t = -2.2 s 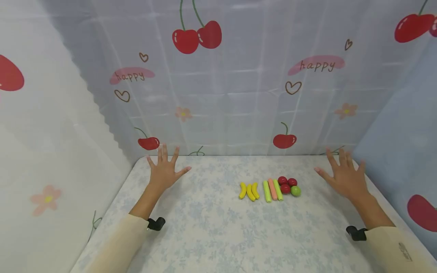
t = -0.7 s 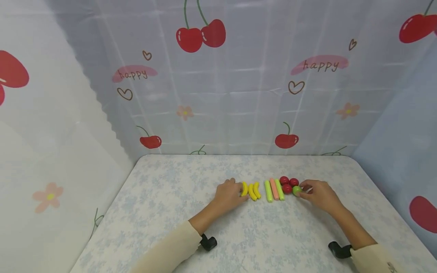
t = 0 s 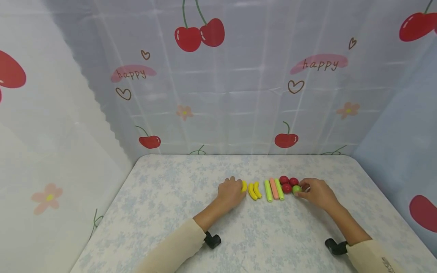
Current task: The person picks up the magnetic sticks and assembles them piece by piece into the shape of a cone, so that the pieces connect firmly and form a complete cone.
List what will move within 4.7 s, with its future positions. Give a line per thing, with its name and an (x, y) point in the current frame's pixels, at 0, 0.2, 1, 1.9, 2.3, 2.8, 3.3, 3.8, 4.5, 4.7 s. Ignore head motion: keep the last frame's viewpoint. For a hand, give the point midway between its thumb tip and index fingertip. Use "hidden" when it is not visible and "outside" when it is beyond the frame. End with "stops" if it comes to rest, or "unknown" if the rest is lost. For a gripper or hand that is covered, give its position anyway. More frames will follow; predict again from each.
yellow curved magnetic stick: (244, 187) (243, 187) (232, 190) (235, 205) (238, 208) (240, 211) (238, 220) (236, 229) (237, 232) (238, 233)
green magnetic ball: (297, 190) (297, 190) (303, 188) (270, 198) (260, 198) (252, 200) (247, 206) (242, 210) (239, 213) (239, 214)
left hand: (244, 192) (242, 192) (233, 194) (236, 211) (240, 213) (242, 216) (242, 222) (240, 219) (239, 223) (239, 224)
right hand: (299, 192) (300, 193) (304, 192) (273, 200) (261, 200) (254, 201) (249, 206) (243, 211) stops

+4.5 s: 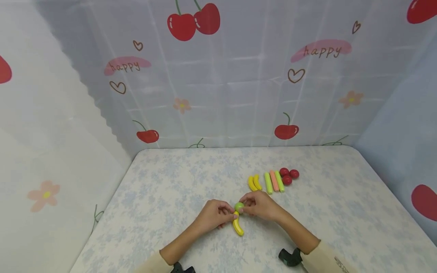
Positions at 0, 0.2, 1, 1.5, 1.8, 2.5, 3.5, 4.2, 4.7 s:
yellow curved magnetic stick: (237, 226) (238, 227) (239, 227) (239, 228) (239, 227) (239, 228) (239, 228) (240, 230) (243, 235)
yellow curved magnetic stick: (251, 184) (251, 184) (251, 184) (251, 185) (251, 185) (246, 186) (252, 195) (248, 201) (246, 203)
right hand: (241, 208) (241, 207) (257, 183) (254, 181) (254, 182) (248, 187) (256, 197) (253, 202) (252, 203)

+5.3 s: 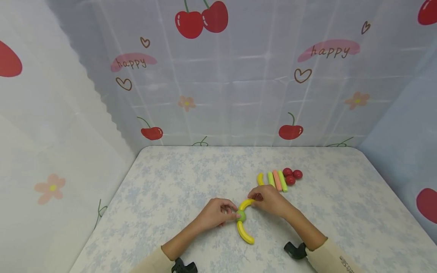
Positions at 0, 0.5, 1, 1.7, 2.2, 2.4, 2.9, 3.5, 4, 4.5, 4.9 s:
red magnetic ball: (298, 174) (298, 174) (297, 174) (297, 174) (298, 175) (298, 175) (298, 169) (282, 175) (268, 189) (264, 200) (262, 202)
right hand: (252, 202) (260, 189) (289, 166) (298, 172) (299, 175) (299, 175) (298, 169) (283, 176) (269, 191) (265, 200) (263, 204)

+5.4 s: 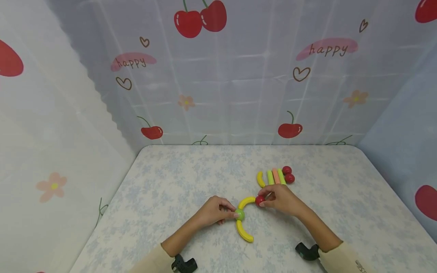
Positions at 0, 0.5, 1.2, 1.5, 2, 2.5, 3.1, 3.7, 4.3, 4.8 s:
yellow curved magnetic stick: (259, 179) (259, 179) (259, 179) (260, 180) (260, 182) (257, 182) (259, 182) (271, 197) (276, 211) (273, 213)
right hand: (261, 202) (265, 196) (267, 185) (264, 179) (263, 180) (258, 184) (259, 184) (270, 198) (274, 210) (271, 213)

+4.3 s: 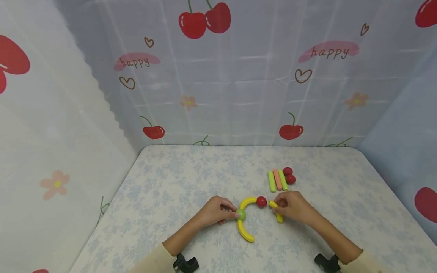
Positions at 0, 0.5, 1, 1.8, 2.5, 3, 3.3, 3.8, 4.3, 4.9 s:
yellow curved magnetic stick: (244, 233) (245, 233) (246, 233) (257, 239) (258, 239) (258, 238) (256, 239) (256, 239) (259, 236) (265, 230)
green magnetic ball: (240, 215) (241, 215) (241, 215) (244, 225) (244, 226) (245, 226) (245, 226) (245, 226) (245, 228) (253, 235)
yellow curved magnetic stick: (247, 201) (247, 201) (246, 201) (242, 208) (241, 210) (241, 210) (241, 210) (240, 211) (238, 214) (239, 227)
red magnetic ball: (262, 202) (262, 202) (260, 201) (252, 200) (250, 200) (251, 200) (251, 201) (250, 201) (244, 201) (236, 209)
yellow curved magnetic stick: (277, 212) (274, 213) (274, 211) (267, 203) (265, 202) (266, 203) (267, 203) (266, 203) (259, 199) (248, 201)
left hand: (241, 214) (241, 214) (241, 215) (240, 223) (236, 225) (245, 192) (257, 192) (263, 197) (256, 197) (247, 200)
right hand: (275, 210) (272, 213) (271, 210) (265, 203) (267, 202) (270, 225) (264, 240) (259, 245) (260, 241) (263, 230)

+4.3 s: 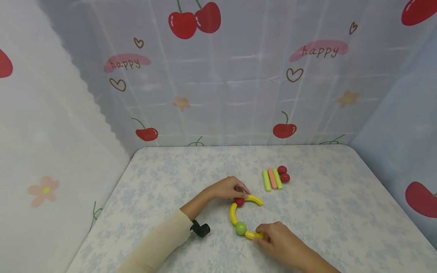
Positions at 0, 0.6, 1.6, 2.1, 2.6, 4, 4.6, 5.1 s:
yellow curved magnetic stick: (254, 236) (261, 230) (260, 213) stops
green magnetic ball: (240, 228) (249, 234) (258, 229) stops
yellow curved magnetic stick: (233, 214) (234, 227) (242, 232) stops
red magnetic ball: (239, 201) (231, 209) (230, 218) stops
yellow curved magnetic stick: (253, 199) (243, 201) (232, 203) stops
red magnetic ball: (285, 177) (285, 177) (285, 177) (285, 177) (285, 177) (285, 178) (281, 173) (266, 182)
left hand: (251, 196) (242, 200) (237, 205) stops
right hand: (256, 241) (258, 230) (253, 215) (262, 199) (284, 171) (285, 180) (282, 174) (267, 182)

